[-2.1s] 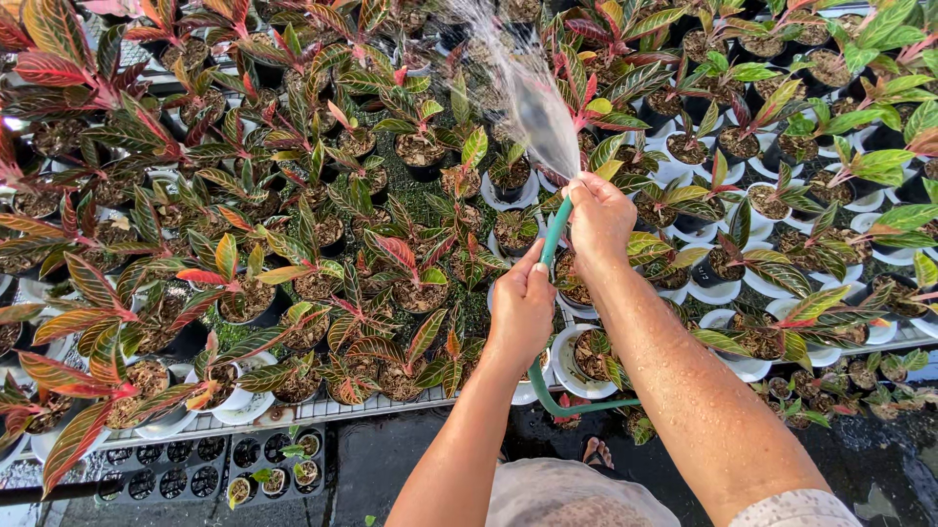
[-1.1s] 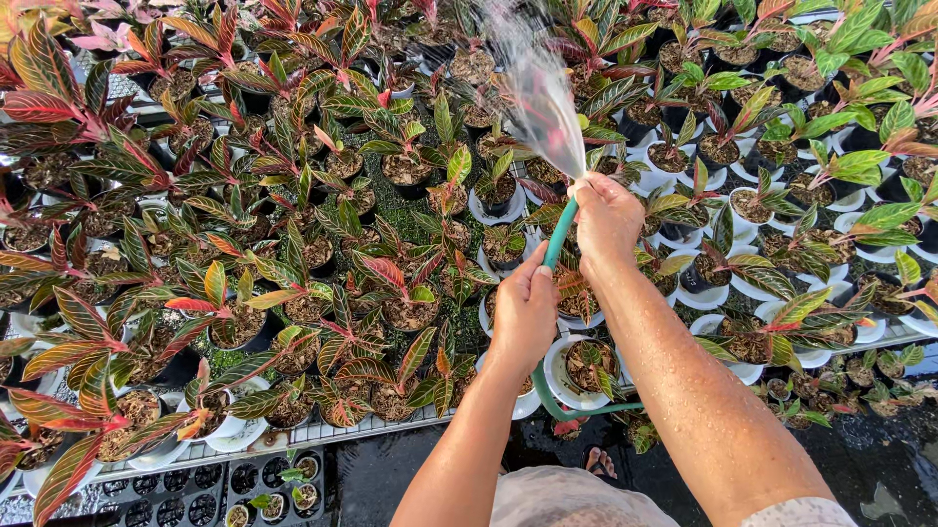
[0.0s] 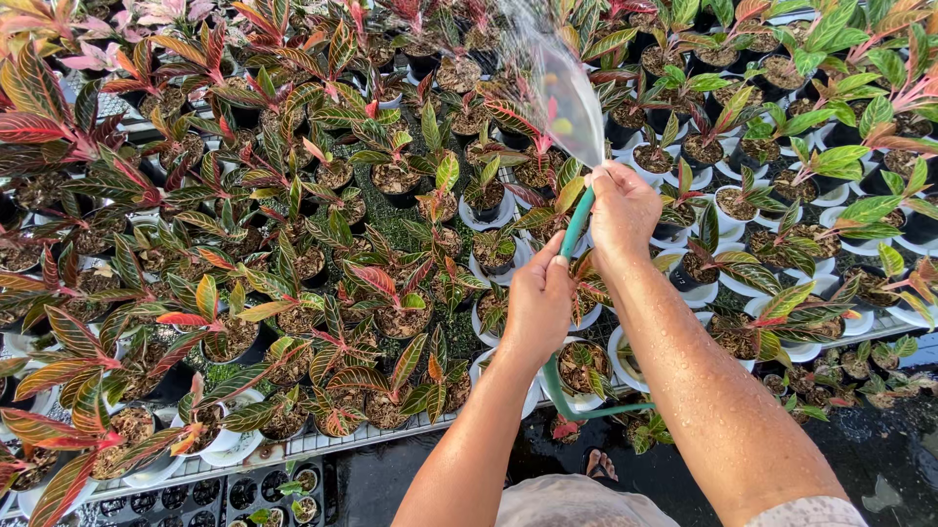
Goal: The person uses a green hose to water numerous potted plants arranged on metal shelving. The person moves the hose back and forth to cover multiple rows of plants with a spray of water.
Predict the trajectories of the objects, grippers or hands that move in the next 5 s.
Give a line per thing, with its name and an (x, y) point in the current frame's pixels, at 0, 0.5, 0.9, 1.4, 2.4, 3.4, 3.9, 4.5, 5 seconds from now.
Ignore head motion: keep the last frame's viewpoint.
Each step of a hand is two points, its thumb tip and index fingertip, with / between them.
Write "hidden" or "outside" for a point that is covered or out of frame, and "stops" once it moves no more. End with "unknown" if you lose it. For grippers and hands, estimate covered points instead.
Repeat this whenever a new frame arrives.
green garden hose: (575, 227) (574, 252) (575, 250) (564, 262) (552, 275) (546, 287) (531, 300) (529, 309) (550, 307)
left hand: (563, 258)/(564, 230) (564, 285)/(566, 258) (569, 284)/(569, 253) (559, 293)/(558, 265) (548, 309)/(546, 280) (543, 320)/(543, 290) (531, 333)/(529, 301) (531, 338)/(526, 310) (544, 338)/(547, 313)
right hand: (596, 173)/(599, 163) (588, 200)/(590, 191) (589, 198)/(584, 187) (574, 206)/(570, 200) (562, 223)/(558, 216) (553, 235)/(547, 228) (536, 247)/(531, 242) (537, 252)/(535, 243) (567, 255)/(564, 250)

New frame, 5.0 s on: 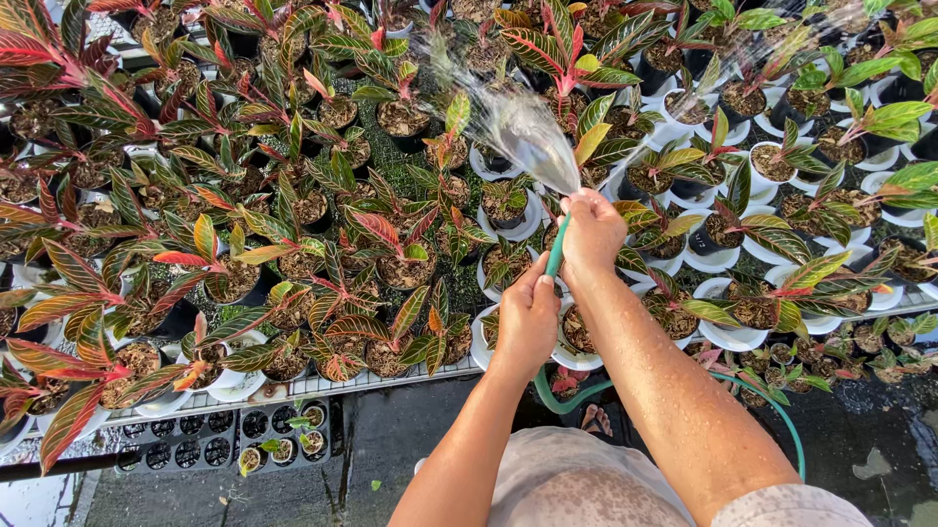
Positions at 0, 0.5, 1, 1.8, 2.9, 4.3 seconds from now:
green garden hose: (557, 249) (568, 251) (563, 251) (559, 249) (563, 300) (514, 311)
left hand: (549, 278)/(553, 254) (556, 282)/(562, 258) (553, 284)/(556, 258) (560, 280)/(558, 251) (560, 355)/(563, 321) (526, 378)/(521, 336)
right hand: (577, 196)/(575, 192) (591, 206)/(592, 199) (581, 205)/(583, 198) (571, 196)/(567, 189) (569, 229)/(569, 223) (500, 233)/(494, 234)

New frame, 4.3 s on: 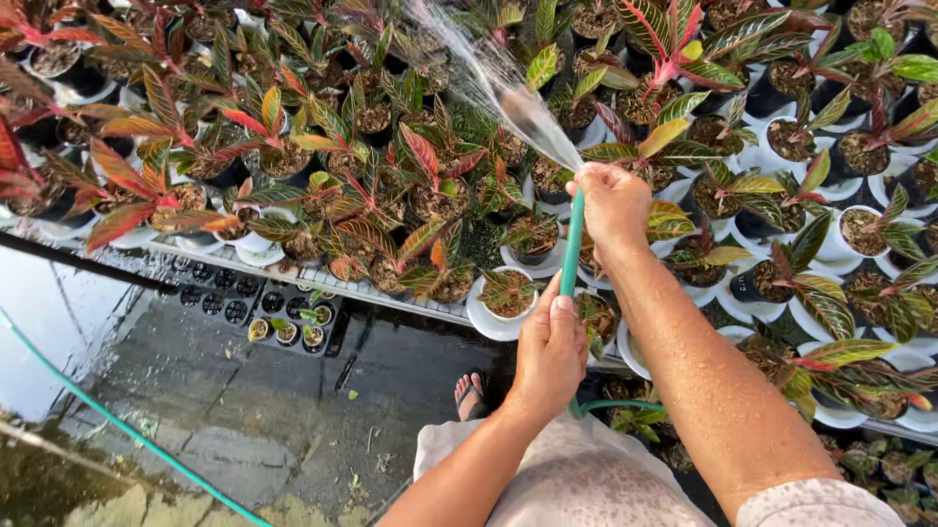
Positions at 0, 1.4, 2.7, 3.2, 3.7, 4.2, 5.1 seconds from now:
green garden hose: (573, 243) (537, 312) (589, 308) (600, 278) (602, 261) (600, 253) (638, 254)
left hand: (566, 295)/(573, 263) (538, 373)/(559, 361) (556, 377)/(577, 397) (577, 346)/(598, 362) (585, 330)/(609, 342) (581, 313)/(594, 285) (614, 308)/(630, 284)
right hand: (584, 171)/(577, 173) (535, 198)/(540, 180) (621, 220)/(636, 209) (631, 187)/(634, 177) (627, 173)/(625, 164) (640, 166)/(644, 157) (681, 175)/(688, 165)

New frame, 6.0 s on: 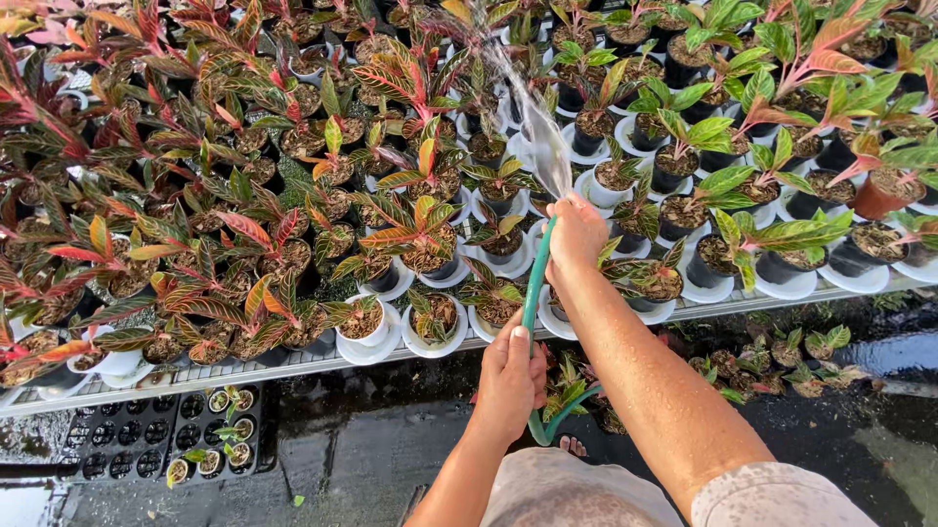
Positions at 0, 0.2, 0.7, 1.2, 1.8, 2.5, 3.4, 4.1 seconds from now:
green garden hose: (536, 275) (537, 275) (537, 275) (548, 272) (563, 276) (553, 302) (488, 357) (467, 418)
left hand: (521, 330)/(531, 302) (522, 329)/(534, 299) (522, 330)/(532, 302) (530, 322)/(542, 298) (544, 320)/(555, 299) (477, 247)/(498, 251) (490, 410)/(496, 372) (492, 470)/(500, 434)
right hand: (560, 202)/(564, 191) (561, 201)/(566, 192) (555, 202)/(559, 194) (572, 198)/(577, 199) (599, 208)/(599, 203) (523, 201)/(518, 195) (467, 281)/(466, 269) (424, 352)/(413, 339)

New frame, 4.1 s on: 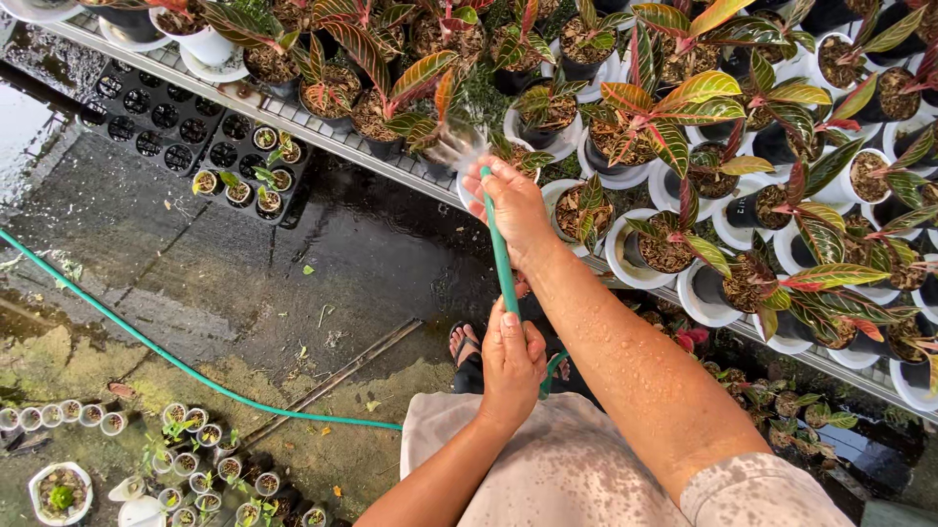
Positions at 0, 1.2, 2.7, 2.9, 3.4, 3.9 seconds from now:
green garden hose: (501, 261) (491, 256) (525, 276) (569, 272) (614, 271) (652, 250)
left hand: (511, 312)/(530, 288) (458, 299)/(479, 296) (531, 319)/(544, 300) (570, 317)/(583, 299) (613, 317)/(625, 304) (644, 289)/(658, 283)
right hand: (488, 179)/(479, 161) (537, 190)/(533, 185) (525, 194)/(521, 176) (578, 195)/(575, 175) (625, 191)/(622, 173) (678, 171)/(681, 161)

